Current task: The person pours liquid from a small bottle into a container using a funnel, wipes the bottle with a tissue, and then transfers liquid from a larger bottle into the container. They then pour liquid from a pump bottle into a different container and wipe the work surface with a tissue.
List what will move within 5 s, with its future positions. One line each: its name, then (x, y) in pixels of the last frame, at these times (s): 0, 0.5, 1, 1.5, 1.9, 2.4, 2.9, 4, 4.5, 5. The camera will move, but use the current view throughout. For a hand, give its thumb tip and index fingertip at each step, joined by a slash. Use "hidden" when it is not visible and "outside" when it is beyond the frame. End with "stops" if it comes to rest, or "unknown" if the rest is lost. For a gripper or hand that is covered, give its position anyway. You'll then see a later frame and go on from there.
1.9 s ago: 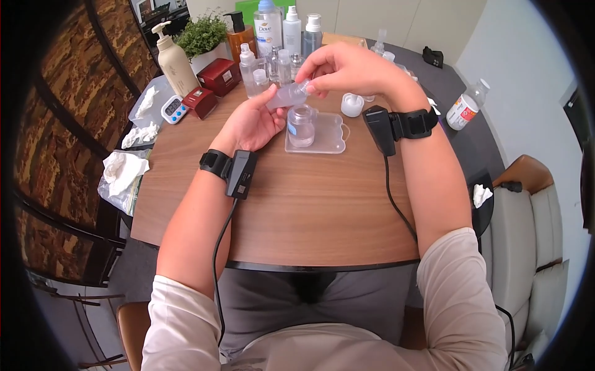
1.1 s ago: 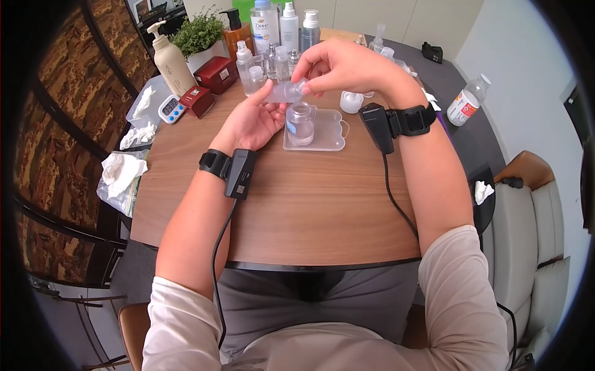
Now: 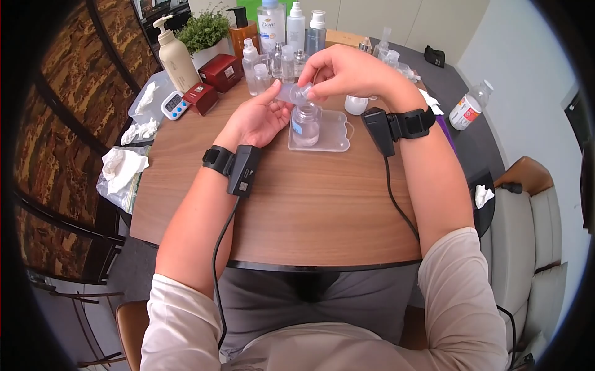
small frosted plastic bottle: (291, 94) (294, 94) (294, 94) (294, 93) (293, 91) (291, 89) (289, 86) (288, 83) stops
left hand: (274, 80)/(288, 88) (275, 81)/(288, 86) (274, 80)/(287, 83) (273, 77)/(286, 80) (276, 77)/(287, 80) (273, 76)/(285, 78) (274, 75)/(286, 76) (281, 76)/(289, 72) (285, 78)/(290, 71) (286, 79)/(292, 72)

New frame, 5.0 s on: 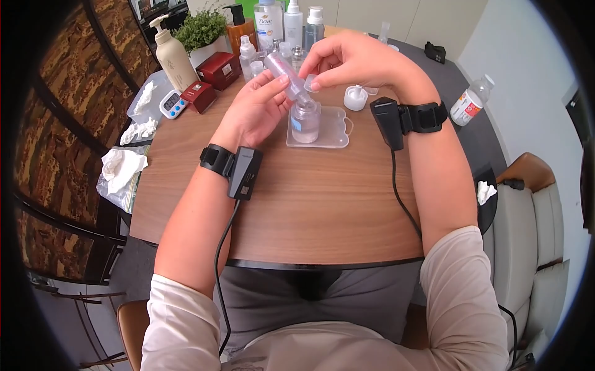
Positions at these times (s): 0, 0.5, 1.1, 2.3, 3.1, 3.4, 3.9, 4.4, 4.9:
small frosted plastic bottle: (285, 75) (288, 73) (307, 81) (303, 82) (306, 80) (308, 81) (306, 76) (308, 78) (309, 80)
small clear bottle cap: (310, 83) (310, 84) (329, 45) (325, 44) (325, 44) (325, 43) (323, 43) (322, 43) (317, 45)
left hand: (283, 75)/(290, 68) (292, 79)/(292, 61) (313, 94)/(308, 63) (318, 98)/(311, 68) (315, 91)/(312, 71) (318, 96)/(314, 77) (319, 97)/(313, 79) (312, 91)/(311, 70) (319, 103)/(316, 74)
right hand: (312, 90)/(304, 81) (312, 87)/(306, 80) (333, 46)/(321, 37) (328, 45)/(316, 37) (327, 44)/(315, 36) (326, 42)/(316, 35) (325, 43)/(315, 35) (325, 44)/(314, 38) (320, 48)/(309, 38)

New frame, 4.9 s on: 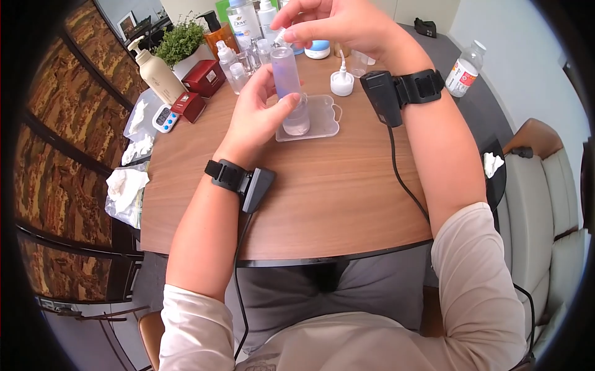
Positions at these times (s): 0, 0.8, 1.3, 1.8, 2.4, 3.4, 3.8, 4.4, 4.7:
small clear bottle cap: (283, 37) (278, 41) (278, 41) (277, 41) (279, 34) (282, 14) (280, 13) (279, 23) (276, 40)
left hand: (298, 94)/(292, 65) (303, 94)/(287, 63) (301, 91)/(280, 57) (298, 89)/(280, 56) (293, 80)/(287, 62) (303, 94)/(291, 72) (298, 85)/(284, 58) (292, 86)/(287, 61) (299, 89)/(285, 63)
right hand: (285, 40)/(274, 32) (281, 42)/(266, 35) (282, 45)/(269, 35) (281, 42)/(267, 33) (281, 33)/(269, 26) (284, 12)/(278, 7) (283, 11)/(277, 6) (282, 22)/(273, 14) (279, 41)/(268, 33)

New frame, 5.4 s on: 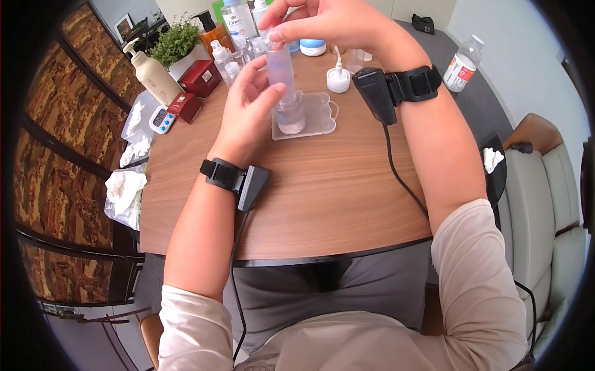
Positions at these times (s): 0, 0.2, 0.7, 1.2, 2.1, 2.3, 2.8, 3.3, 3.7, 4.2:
small frosted plastic bottle: (281, 70) (281, 70) (281, 71) (278, 68) (259, 70) (257, 71) (261, 76) (266, 75) stops
small clear bottle cap: (268, 36) (267, 36) (268, 35) (273, 9) (272, 9) (272, 11) (271, 12) hidden hidden hidden
left hand: (291, 84)/(278, 57) (289, 85)/(274, 56) (292, 85)/(284, 64) (290, 86)/(283, 67) (280, 78)/(273, 67) (281, 78)/(271, 67) (286, 84)/(273, 71) (287, 85)/(274, 60) stops
right hand: (272, 39)/(263, 31) (272, 38)/(262, 29) (272, 36)/(262, 28) (275, 8)/(267, 3) stops

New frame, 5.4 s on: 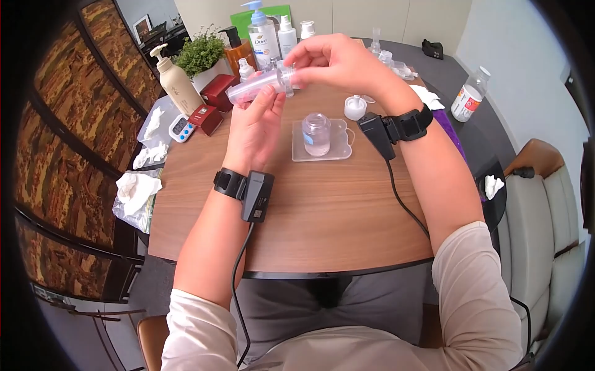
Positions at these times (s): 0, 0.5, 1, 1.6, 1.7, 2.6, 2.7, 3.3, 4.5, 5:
small frosted plastic bottle: (257, 87) (256, 86) (259, 87) (269, 82) (276, 83) (296, 87) (293, 95) (222, 101) (238, 107) (239, 111)
small clear bottle cap: (285, 70) (289, 72) (293, 71) (296, 70) (302, 68) (306, 63) (296, 70) (217, 88) (233, 96) (232, 95)
left hand: (264, 84)/(259, 72) (263, 84)/(256, 71) (269, 86)/(257, 72) (254, 79)/(266, 70) (247, 80)/(273, 75) (297, 97)/(292, 80) (300, 98)/(301, 86) (235, 94)/(222, 100) (238, 105)/(209, 91) (309, 117)/(298, 96)
right hand: (291, 80)/(288, 70) (290, 83)/(294, 75) (289, 80)/(298, 81) (295, 83)/(297, 71) (301, 77)/(301, 67) (305, 65)/(304, 65) (301, 70)/(293, 62) (303, 66)/(293, 47) (310, 71)/(297, 59) (328, 55)/(329, 53)

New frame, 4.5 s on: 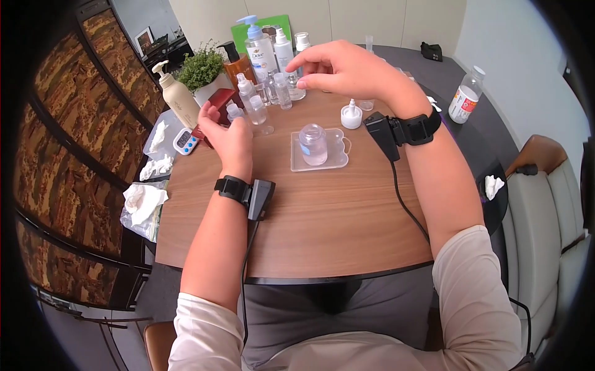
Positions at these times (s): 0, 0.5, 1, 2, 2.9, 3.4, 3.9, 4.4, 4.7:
white pump lid with dip tube: (351, 116) (351, 116) (351, 116) (351, 116) (347, 118) (345, 117) (335, 118) stops
left hand: (238, 118)/(210, 105) (304, 128)/(293, 109) (319, 150)/(302, 108) (318, 149)/(302, 102) (315, 149)/(300, 102) (315, 149)/(300, 103) (312, 148)/(299, 106) (316, 147)/(299, 119) (315, 145)/(297, 125)
right hand: (301, 84)/(289, 73) (319, 68)/(319, 65) (367, 92)/(367, 80) (376, 94)/(374, 85) (351, 112)/(354, 107) (351, 114)/(355, 107) (341, 115)/(341, 106) (333, 122)/(330, 105) (335, 129)/(331, 113)

